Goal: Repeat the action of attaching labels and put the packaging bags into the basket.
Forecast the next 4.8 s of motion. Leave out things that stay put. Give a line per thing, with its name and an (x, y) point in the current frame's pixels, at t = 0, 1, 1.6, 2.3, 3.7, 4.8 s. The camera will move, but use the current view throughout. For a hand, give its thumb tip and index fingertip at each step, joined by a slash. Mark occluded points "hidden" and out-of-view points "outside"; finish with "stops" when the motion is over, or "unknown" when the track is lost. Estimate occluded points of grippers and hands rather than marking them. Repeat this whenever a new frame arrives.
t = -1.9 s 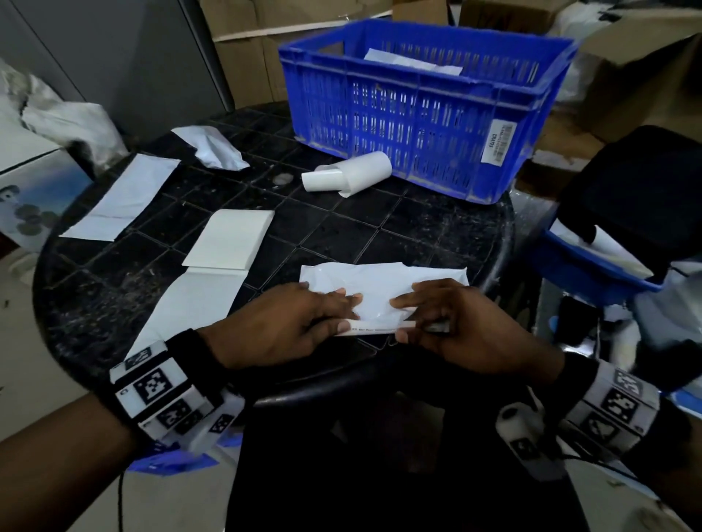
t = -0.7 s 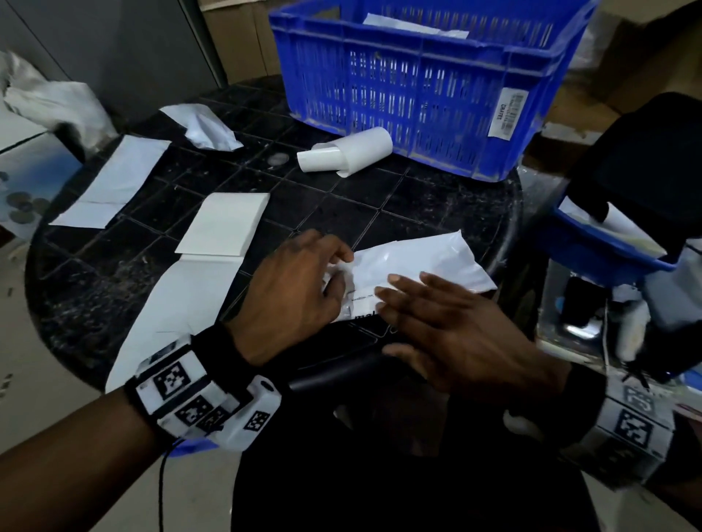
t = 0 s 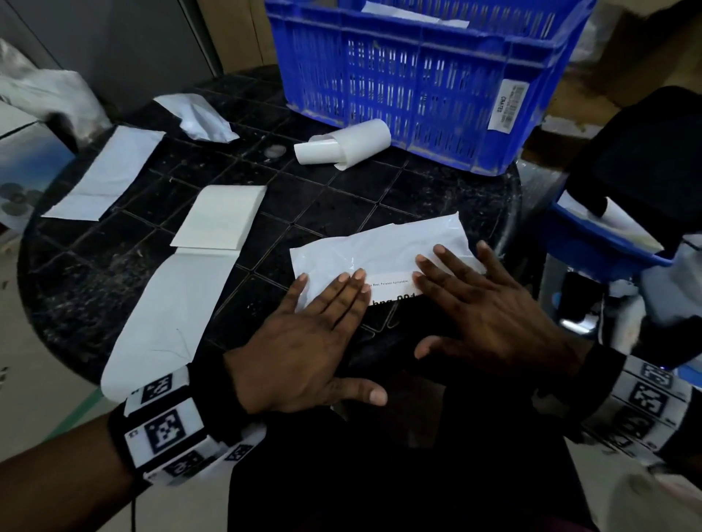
white packaging bag with barcode label: (382, 261) (371, 259) (379, 261) (410, 269) (390, 282) (390, 274)
left hand: (382, 396)/(365, 286) (367, 327)/(366, 281) (324, 229)/(346, 205) (378, 343)/(372, 254) (357, 324)/(343, 327) (371, 363)/(360, 315)
right hand: (415, 344)/(422, 275) (408, 296)/(388, 264) (407, 201)/(390, 189) (386, 352)/(367, 257) (414, 326)/(386, 263) (414, 349)/(388, 293)

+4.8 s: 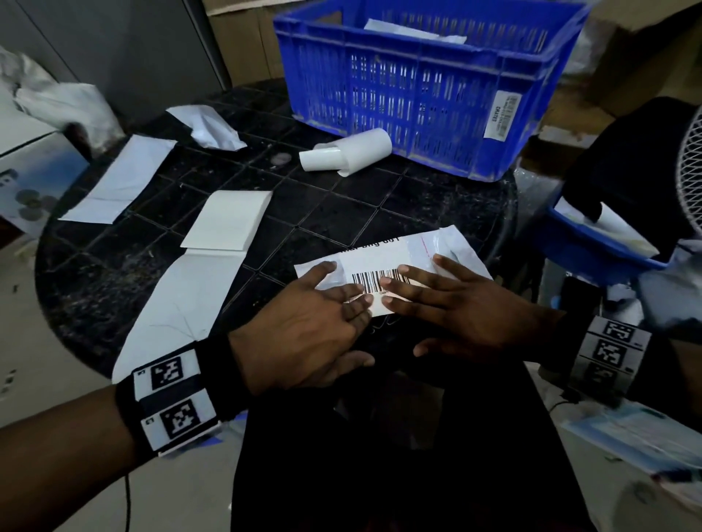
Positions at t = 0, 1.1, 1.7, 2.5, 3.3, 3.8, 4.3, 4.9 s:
white packaging bag with barcode label: (389, 272) (378, 247) (382, 76) (392, 35) (409, 44) stops
white packaging bag: (207, 127) (207, 127) (207, 127) (207, 127) (207, 127) (207, 127) (181, 115) (301, 220)
left hand: (371, 356)/(361, 312) (369, 278)/(347, 239) (384, 88)/outside (336, 14)/(331, 17) (308, 38)/(300, 31) (160, 98)/(162, 103) (140, 132)/(127, 129) (238, 146)/(239, 114)
right hand: (413, 345)/(388, 291) (414, 263)/(419, 198) (395, 26)/outside (392, 7)/(392, 8) outside (220, 101)/(238, 96) (190, 124)/(192, 117) (352, 180)/(345, 178)

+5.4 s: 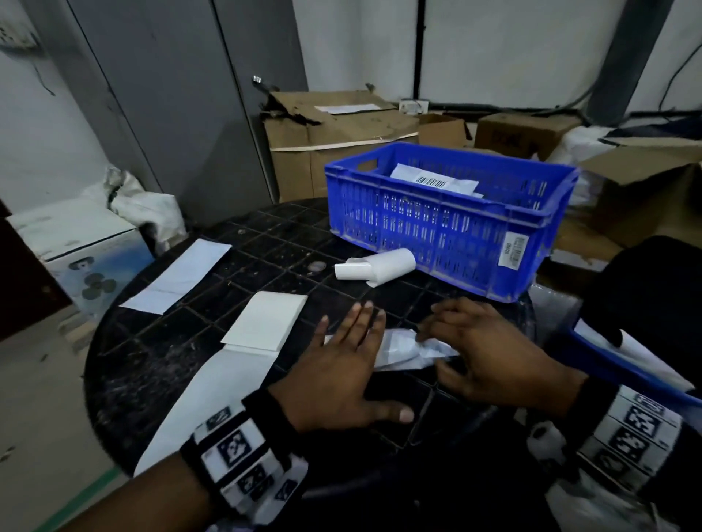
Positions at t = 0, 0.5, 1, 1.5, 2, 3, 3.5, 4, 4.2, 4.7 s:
white packaging bag: (395, 349) (393, 356) (372, 360) (355, 362) (366, 358) stops
barcode label 'mal bng 001': hidden hidden hidden hidden hidden (246, 321) (254, 341) (239, 351) (235, 354) (229, 359)
long folded strip of label backing paper: (247, 353) (247, 353) (247, 353) (248, 357) (247, 355) (246, 336) (262, 378) (253, 388) (254, 392) (250, 398)
left hand: (410, 412)/(381, 310) (398, 406)/(369, 327) (384, 422)/(356, 333) (229, 342)/(230, 324) (222, 318)/(227, 315) (235, 331)/(229, 301) (254, 364)/(235, 318) (239, 362)/(214, 313) (245, 364)/(212, 315) (235, 379)/(206, 331)
right hand: (440, 369)/(419, 343) (427, 383)/(412, 337) (382, 418)/(374, 335) (357, 352)/(350, 312) (259, 352)/(270, 322) (265, 252)/(259, 242) (243, 358)/(235, 333) (231, 357)/(229, 345) (232, 357)/(225, 346) (218, 377)/(219, 348)

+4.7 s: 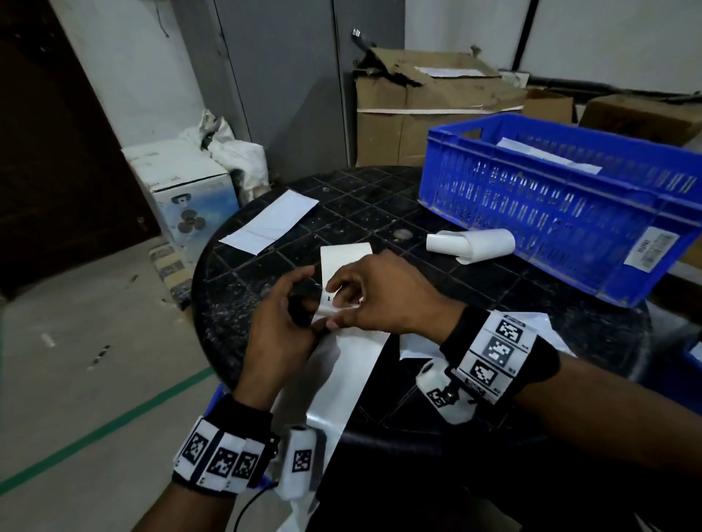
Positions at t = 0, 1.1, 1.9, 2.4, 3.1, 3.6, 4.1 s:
barcode label 'mal bng 001': (335, 305) (362, 280) (337, 191) (363, 230) (467, 257) (461, 303) (462, 301)
long folded strip of label backing paper: (351, 346) (335, 342) (324, 339) (340, 307) stops
left hand: (335, 325)/(315, 275) (323, 336)/(309, 284) (305, 365)/(300, 329) (355, 276)/(352, 252) (454, 269)/(448, 253) (446, 302)/(446, 295) (445, 313)/(444, 294)
right hand: (328, 320)/(327, 292) (366, 256)/(363, 237) (367, 152)/(365, 148) (399, 198)/(395, 184) (543, 273)/(490, 277) (482, 335)/(478, 335) (485, 340)/(482, 333)

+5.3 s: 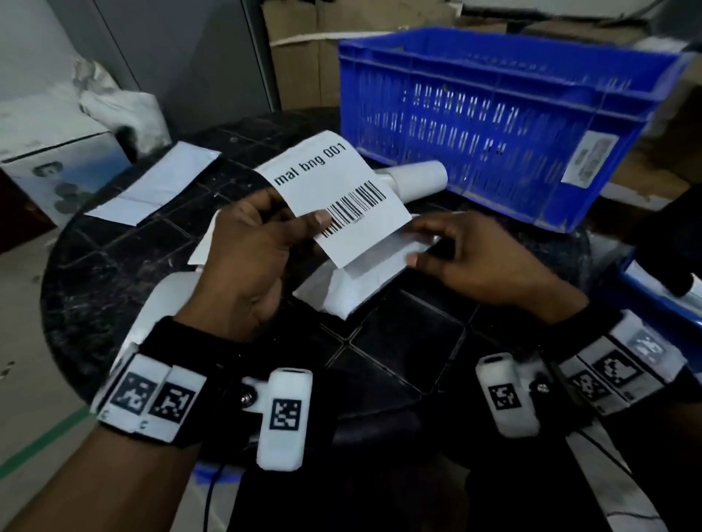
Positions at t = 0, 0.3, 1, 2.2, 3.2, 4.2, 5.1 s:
white packaging bag: (367, 272) (360, 294) (394, 299) (387, 293) (376, 294) (385, 297) (388, 338)
barcode label 'mal bng 001': (335, 197) (334, 220) (341, 261) (331, 255) (333, 273) (355, 284) (360, 295)
left hand: (328, 222)/(320, 193) (326, 236)/(319, 212) (323, 284)/(324, 249) (314, 280)/(315, 250) (307, 269)/(290, 219) (345, 317)/(264, 193) (344, 301)/(291, 219)
right hand: (407, 260)/(396, 234) (379, 295)/(379, 266) (394, 275)/(369, 280) (370, 317)/(363, 272) (379, 315)/(368, 263) (392, 342)/(400, 231) (386, 339)/(430, 171)

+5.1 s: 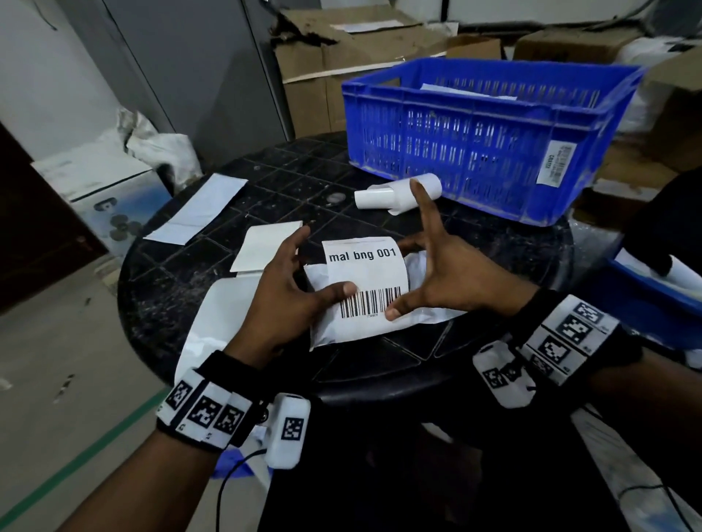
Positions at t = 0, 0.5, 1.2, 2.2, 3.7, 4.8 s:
white packaging bag: (382, 298) (383, 288) (397, 297) (408, 277) (380, 301) (388, 297)
barcode label 'mal bng 001': (367, 283) (370, 264) (375, 271) (372, 271) (374, 319) (374, 306)
left hand: (355, 288)/(311, 228) (363, 308)/(305, 205) (345, 268)/(348, 267) (392, 327)/(369, 225) (365, 335)/(341, 321) (340, 291)/(332, 304)
right hand: (390, 316)/(416, 184) (394, 304)/(423, 160) (390, 293)/(383, 240) (401, 303)/(394, 162) (407, 337)/(404, 304) (388, 290)/(407, 295)

